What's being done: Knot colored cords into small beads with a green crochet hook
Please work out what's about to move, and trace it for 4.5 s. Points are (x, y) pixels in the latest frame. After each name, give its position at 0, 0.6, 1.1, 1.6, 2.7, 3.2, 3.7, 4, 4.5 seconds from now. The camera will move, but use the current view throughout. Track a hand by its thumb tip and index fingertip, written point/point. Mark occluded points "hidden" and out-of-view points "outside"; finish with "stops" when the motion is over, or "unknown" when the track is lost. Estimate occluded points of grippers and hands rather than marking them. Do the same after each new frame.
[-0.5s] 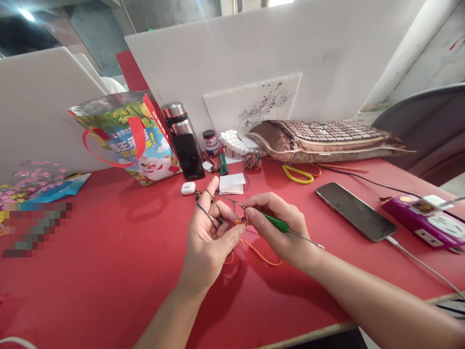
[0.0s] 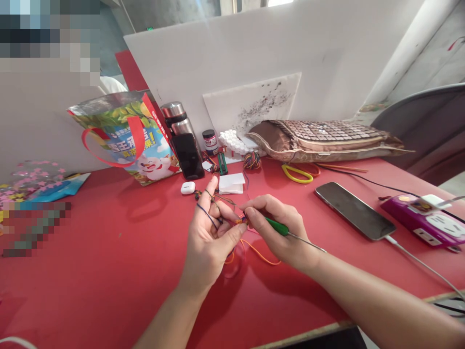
green crochet hook: (276, 226) (271, 210) (280, 207) (283, 208) (288, 205) (287, 205) (287, 205) (286, 206) (289, 214)
bunch of colored cords: (240, 222) (240, 222) (254, 238) (254, 239) (251, 234) (250, 233) (249, 233) (248, 231) (241, 223)
left hand: (248, 218)/(216, 178) (245, 221)/(225, 184) (262, 240)/(246, 191) (262, 240)/(246, 194) (256, 231)/(235, 185) (255, 231)/(233, 185) (254, 230)/(232, 185) (252, 229)/(230, 184) (247, 218)/(222, 187)
right hand: (247, 210)/(246, 220) (251, 200)/(247, 207) (261, 190)/(262, 219) (263, 190)/(265, 220) (269, 185)/(267, 216) (267, 187)/(268, 217) (266, 187)/(267, 216) (264, 188)/(265, 216) (260, 196)/(260, 225)

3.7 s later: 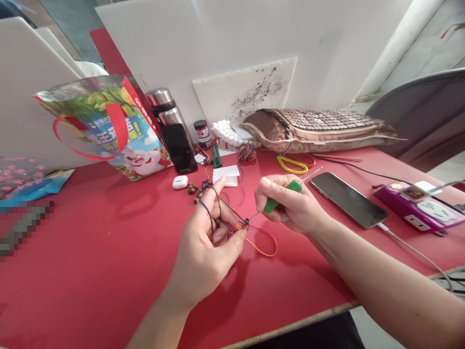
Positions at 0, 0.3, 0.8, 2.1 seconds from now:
green crochet hook: (281, 197) (281, 197) (283, 206) (276, 244)
bunch of colored cords: (242, 227) (241, 225) (234, 217) (228, 217)
left hand: (248, 224)/(224, 178) (246, 223)/(222, 176) (241, 212)/(214, 180) (233, 210)/(219, 168)
right hand: (259, 178)/(261, 209) (257, 179)/(259, 209) (252, 188)/(254, 219) (240, 221)/(243, 234)

